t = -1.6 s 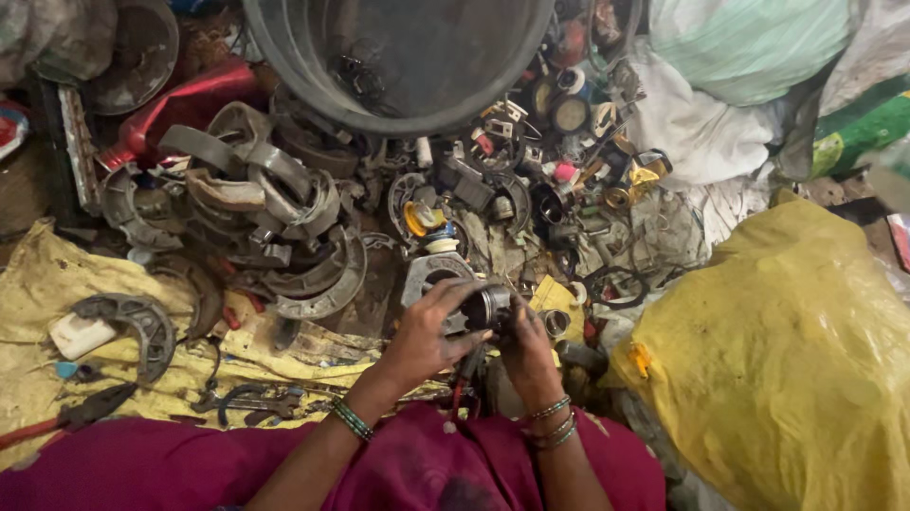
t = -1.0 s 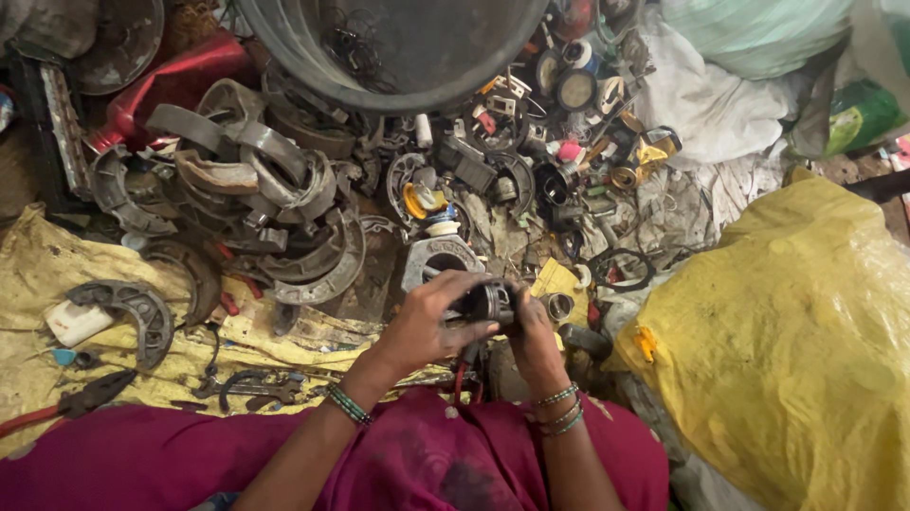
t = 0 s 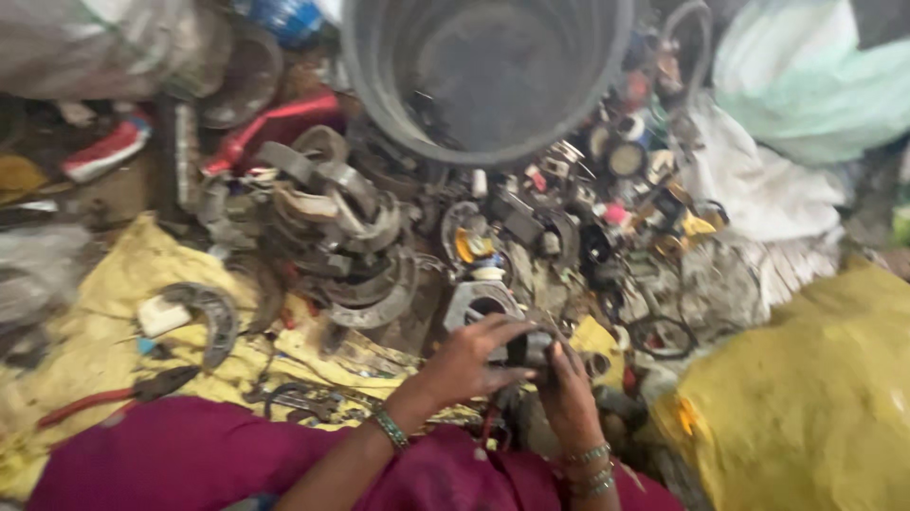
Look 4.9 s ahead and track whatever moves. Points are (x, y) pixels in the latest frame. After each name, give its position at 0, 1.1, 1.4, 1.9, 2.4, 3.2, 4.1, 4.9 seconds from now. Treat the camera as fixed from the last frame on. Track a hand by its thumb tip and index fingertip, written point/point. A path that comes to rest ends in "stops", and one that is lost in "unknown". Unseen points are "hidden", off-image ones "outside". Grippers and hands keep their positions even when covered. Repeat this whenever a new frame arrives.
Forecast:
small grooved metal piston: (530, 351) (511, 358) (505, 347) (508, 344) (506, 349) (538, 327) (535, 335) (537, 337)
left hand: (531, 378)/(533, 321) (504, 379)/(507, 335) (505, 360)/(497, 332) (502, 376)/(512, 326) (500, 383)/(492, 328) (522, 339)/(524, 320) (526, 359)/(531, 295) (534, 360)/(533, 312)
right hand: (540, 358)/(542, 333) (530, 351)/(523, 344) (521, 350)/(522, 335) (512, 367)/(519, 335) (508, 378)/(513, 330) (527, 359)/(554, 315) (528, 362)/(543, 315) (529, 362)/(542, 321)

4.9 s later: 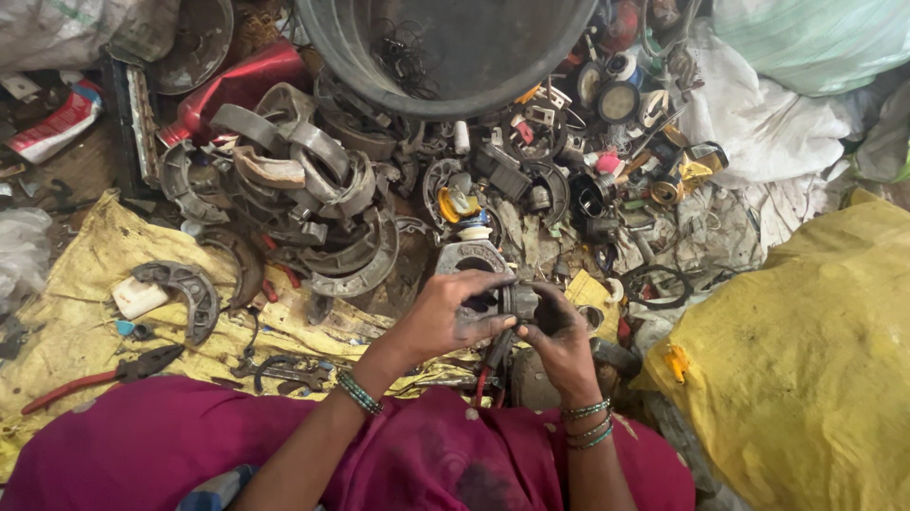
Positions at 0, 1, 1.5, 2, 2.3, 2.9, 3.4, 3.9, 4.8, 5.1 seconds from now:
small grooved metal piston: (519, 302) (506, 313) (497, 315) (524, 294) (544, 288) (523, 306) (524, 306) (528, 300) (522, 304) (521, 303)
left hand: (513, 328)/(512, 277) (495, 341)/(478, 285) (493, 353)/(490, 277) (505, 364)/(503, 303) (510, 310)/(494, 287) (502, 301)/(500, 292) (503, 298)/(499, 283) (499, 301)/(489, 283) (494, 305)/(496, 300) (489, 292)/(481, 284)
right hand: (513, 329)/(526, 286) (504, 339)/(510, 296) (498, 339)/(508, 296) (523, 313)/(533, 279) (536, 308)/(560, 275) (502, 327)/(546, 280) (517, 326)/(530, 284) (509, 322)/(538, 271) (501, 330)/(531, 273) (502, 334)/(530, 280)

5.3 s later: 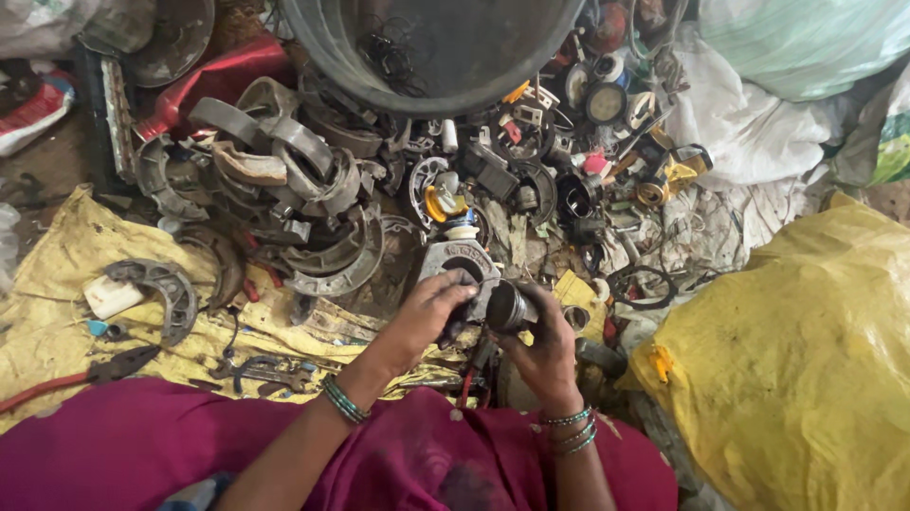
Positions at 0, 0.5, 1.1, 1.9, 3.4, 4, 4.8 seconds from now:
left hand: (471, 286)/(481, 287) (486, 294)/(474, 308) (500, 313)/(480, 325) (495, 309)/(479, 321) (461, 148)/(413, 54) (494, 348)/(507, 285) (483, 352)/(495, 288)
right hand: (492, 336)/(523, 285) (542, 318)/(506, 299) (538, 299)/(525, 302) (533, 291)/(512, 293) (526, 297)/(499, 304) (526, 295)/(498, 292) (525, 321)/(509, 294)

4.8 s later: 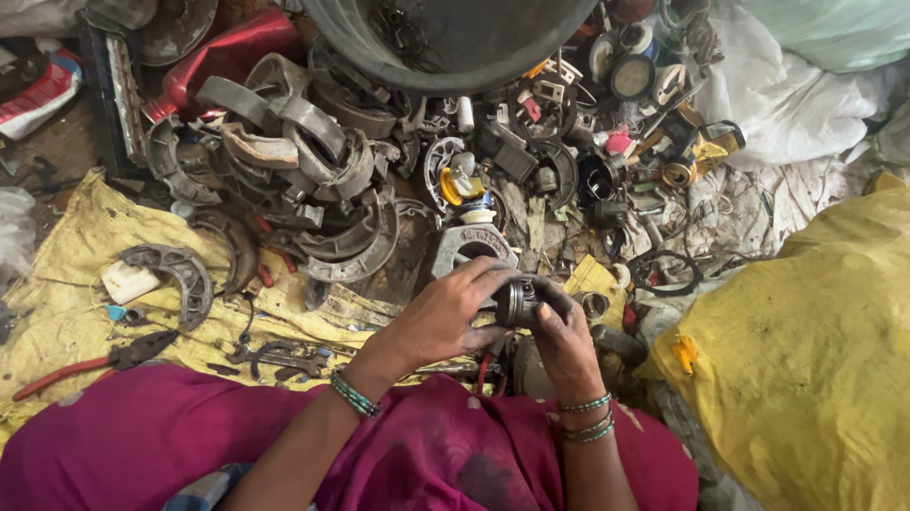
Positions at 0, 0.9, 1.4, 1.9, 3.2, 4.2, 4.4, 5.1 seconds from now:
left hand: (503, 339)/(516, 273) (513, 334)/(519, 272) (523, 330)/(517, 274) (504, 286)/(498, 272) (509, 335)/(523, 275) (510, 309)/(500, 259) (513, 317)/(512, 258) (516, 312)/(507, 266)
right hand: (547, 306)/(529, 277) (542, 294)/(528, 277) (542, 288)/(521, 286) (544, 289)/(517, 272) (544, 300)/(525, 289) (517, 309)/(522, 266) (518, 315)/(523, 264) (546, 306)/(529, 279)

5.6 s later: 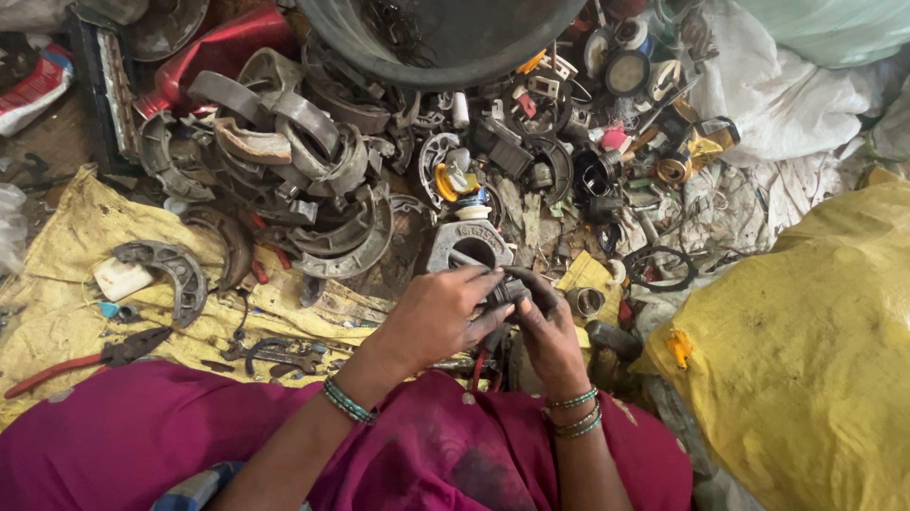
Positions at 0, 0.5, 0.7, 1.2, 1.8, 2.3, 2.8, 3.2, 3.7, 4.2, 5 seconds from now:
small grooved metal piston: (508, 297) (514, 300) (518, 299) (526, 299) (517, 277) (527, 275) (525, 270) (509, 292) stops
left hand: (510, 312)/(498, 270) (495, 301)/(496, 268) (486, 299)/(502, 266) (495, 304)/(503, 273) (490, 280)/(496, 267) (468, 277)/(483, 265) (473, 186)/(452, 92) (505, 325)/(511, 254) (508, 321)/(502, 266) (499, 328)/(501, 263) (500, 325)/(503, 260)
right hand: (521, 302)/(506, 272) (520, 304)/(514, 275) (542, 302)/(522, 276) (560, 287)/(529, 278) (518, 288)/(521, 266) (514, 290)/(536, 257) (515, 285)/(534, 254) (534, 292)/(519, 278) (536, 294)/(523, 274) (519, 311)/(513, 271) (505, 332)/(524, 272)

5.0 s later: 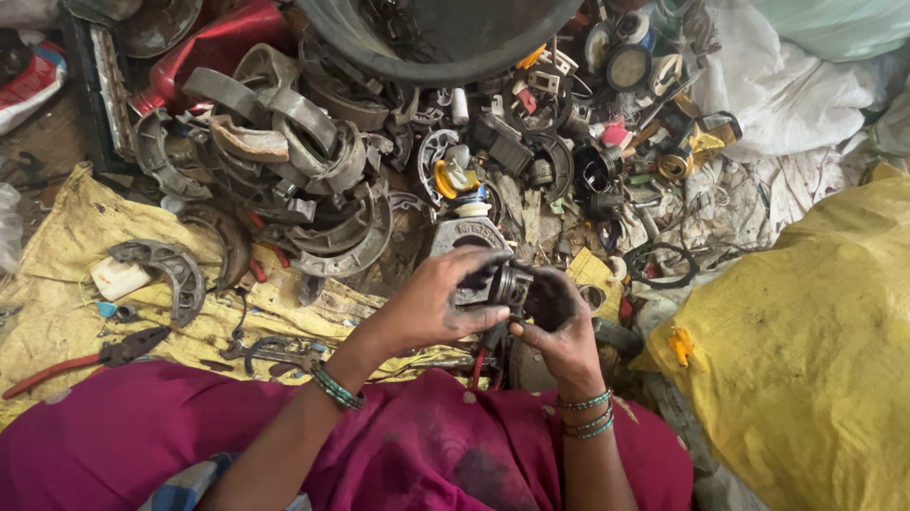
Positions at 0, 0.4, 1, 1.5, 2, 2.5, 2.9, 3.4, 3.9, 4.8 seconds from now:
left hand: (506, 321)/(509, 256) (508, 330)/(509, 264) (504, 326)/(516, 262) (512, 318)/(505, 264) (513, 322)/(509, 267) (501, 283)/(495, 269) (498, 279)/(485, 256) (514, 330)/(507, 266) (505, 331)/(510, 267) (511, 314)/(506, 262)
right hand: (510, 328)/(529, 268) (514, 329)/(533, 273) (535, 313)/(527, 274) (531, 300)/(514, 275) (539, 288)/(519, 282) (535, 285)/(514, 264) (510, 315)/(507, 265) (546, 296)/(526, 279) (543, 276)/(519, 281) (527, 305)/(512, 267)

